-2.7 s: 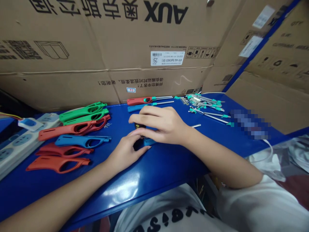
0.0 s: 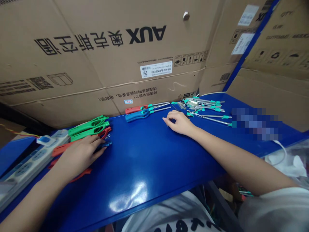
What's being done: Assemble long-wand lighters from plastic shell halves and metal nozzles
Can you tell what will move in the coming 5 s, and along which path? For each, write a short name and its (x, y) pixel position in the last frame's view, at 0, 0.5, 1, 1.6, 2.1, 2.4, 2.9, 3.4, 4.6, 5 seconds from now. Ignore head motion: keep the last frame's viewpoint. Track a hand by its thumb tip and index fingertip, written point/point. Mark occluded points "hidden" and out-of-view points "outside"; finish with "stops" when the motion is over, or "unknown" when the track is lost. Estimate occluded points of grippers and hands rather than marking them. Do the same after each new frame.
blue plastic shell half: (102, 145) (157, 135) (148, 138) (156, 132) (150, 134) stops
blue plastic shell half: (102, 147) (157, 138) (148, 140) (144, 141) (157, 151) (157, 151) (157, 151) (157, 151) (157, 151) (145, 144)
metal nozzle with green tip and wires: (215, 117) (215, 117) (215, 117) (215, 117) (215, 117) (215, 117) (212, 116) (212, 108) (160, 125) (163, 130)
left hand: (104, 147)/(104, 144) (160, 141)/(158, 137) (148, 150)/(145, 135) (142, 146)/(141, 139) (146, 151)/(145, 142) (150, 165)/(149, 149) (149, 160)/(149, 149) (148, 158)/(149, 149) (138, 150)/(144, 143) (136, 143)/(130, 132)
right hand: (163, 119)/(169, 126) (157, 131)/(155, 132) (162, 138)/(159, 136) (160, 129)/(163, 132) (176, 122)/(185, 124) (219, 108)/(227, 111) (216, 114)/(220, 113) (216, 108)/(220, 109) (161, 126)/(158, 126) (159, 132)/(160, 131)

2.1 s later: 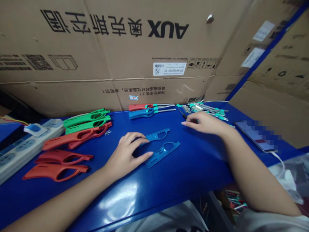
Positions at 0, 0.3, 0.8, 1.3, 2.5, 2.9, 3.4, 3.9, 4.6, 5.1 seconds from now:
blue plastic shell half: (162, 154) (162, 154) (162, 154) (162, 154) (162, 154) (150, 145) stops
metal nozzle with green tip and wires: (220, 124) (220, 124) (217, 123) (219, 115) (167, 126) (170, 132) (169, 136) (171, 140) (174, 144) (173, 140)
left hand: (151, 153)/(150, 143) (154, 167)/(154, 151) (153, 162)/(154, 150) (153, 160)/(154, 150) (142, 151)/(149, 143) (141, 142)/(137, 131) (144, 146)/(147, 139) (143, 144)/(146, 137) (146, 147)/(150, 143) (143, 143)/(148, 140)
right hand: (183, 125)/(191, 128) (224, 116)/(232, 120) (221, 122)/(224, 121) (223, 116)/(226, 117) (169, 128)/(165, 127) (166, 134)/(167, 132) (164, 140)/(165, 140) (166, 142)/(165, 144) (168, 148)/(168, 148) (168, 143)/(168, 143)

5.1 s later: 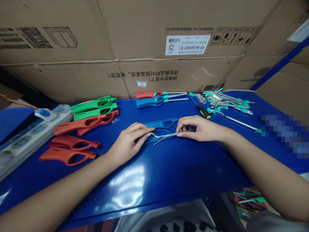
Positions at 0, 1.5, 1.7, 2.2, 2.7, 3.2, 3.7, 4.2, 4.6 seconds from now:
blue plastic shell half: (156, 135) (156, 137) (157, 137) (155, 144) (158, 143) stops
left hand: (151, 135)/(157, 131) (153, 139)/(155, 138) (153, 143)/(152, 140) (153, 148)/(160, 137) (156, 149)/(163, 138) (158, 149)/(165, 140) (158, 149)/(165, 137) (157, 149)/(166, 140) (149, 150)/(160, 141)
right hand: (179, 136)/(178, 135) (179, 133)/(179, 135) (179, 133)/(180, 135) (171, 137)/(168, 134) (168, 137)/(169, 141) (168, 138)/(169, 139) (169, 137)/(172, 139) (170, 138)/(172, 139) (177, 145)/(174, 142)

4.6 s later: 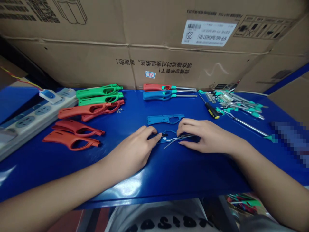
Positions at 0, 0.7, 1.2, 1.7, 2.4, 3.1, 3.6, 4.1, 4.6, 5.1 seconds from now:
metal nozzle with green tip and wires: (189, 135) (187, 135) (186, 137) (185, 136) (184, 135) (184, 135) (183, 134) (182, 132) (183, 133) (192, 135)
left hand: (153, 144)/(164, 136) (159, 145)/(167, 142) (157, 145)/(164, 143) (156, 145)/(164, 143) (157, 146)/(165, 142) (157, 147)/(165, 143) (158, 148)/(164, 146) (158, 147)/(164, 144) (157, 147)/(162, 146) (157, 144)/(164, 141)
right hand: (182, 142)/(179, 138) (177, 135)/(179, 138) (178, 140)/(175, 140) (177, 143)/(173, 143) (178, 144)/(171, 143) (180, 144)/(175, 145) (179, 144)/(176, 146) (180, 145)/(173, 143) (178, 146)/(173, 145) (186, 124)/(182, 123)

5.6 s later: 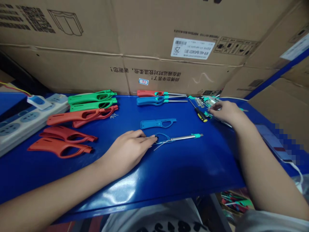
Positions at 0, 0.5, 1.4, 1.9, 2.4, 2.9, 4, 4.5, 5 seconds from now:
metal nozzle with green tip and wires: (183, 137) (183, 137) (183, 137) (183, 137) (183, 137) (180, 137) (178, 139) stops
small green plastic trigger: hidden hidden (204, 102) (181, 121) (182, 122) (164, 138) (158, 142) stops
right hand: (210, 111)/(211, 111) (214, 116)/(207, 114) (203, 100)/(203, 103) (179, 117)/(181, 121) (185, 126)/(190, 127) (171, 140)/(169, 141) (167, 144)/(165, 146) (169, 143)/(164, 144) (168, 145)/(163, 145)

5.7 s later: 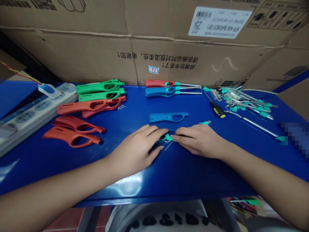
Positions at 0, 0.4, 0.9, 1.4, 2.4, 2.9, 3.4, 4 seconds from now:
right hand: (179, 140)/(172, 138) (178, 141)/(171, 137) (182, 141)/(178, 138) (181, 139)/(178, 134) (182, 144)/(179, 141) (179, 144)/(175, 138) (177, 137)/(174, 136) (183, 139)/(176, 140)

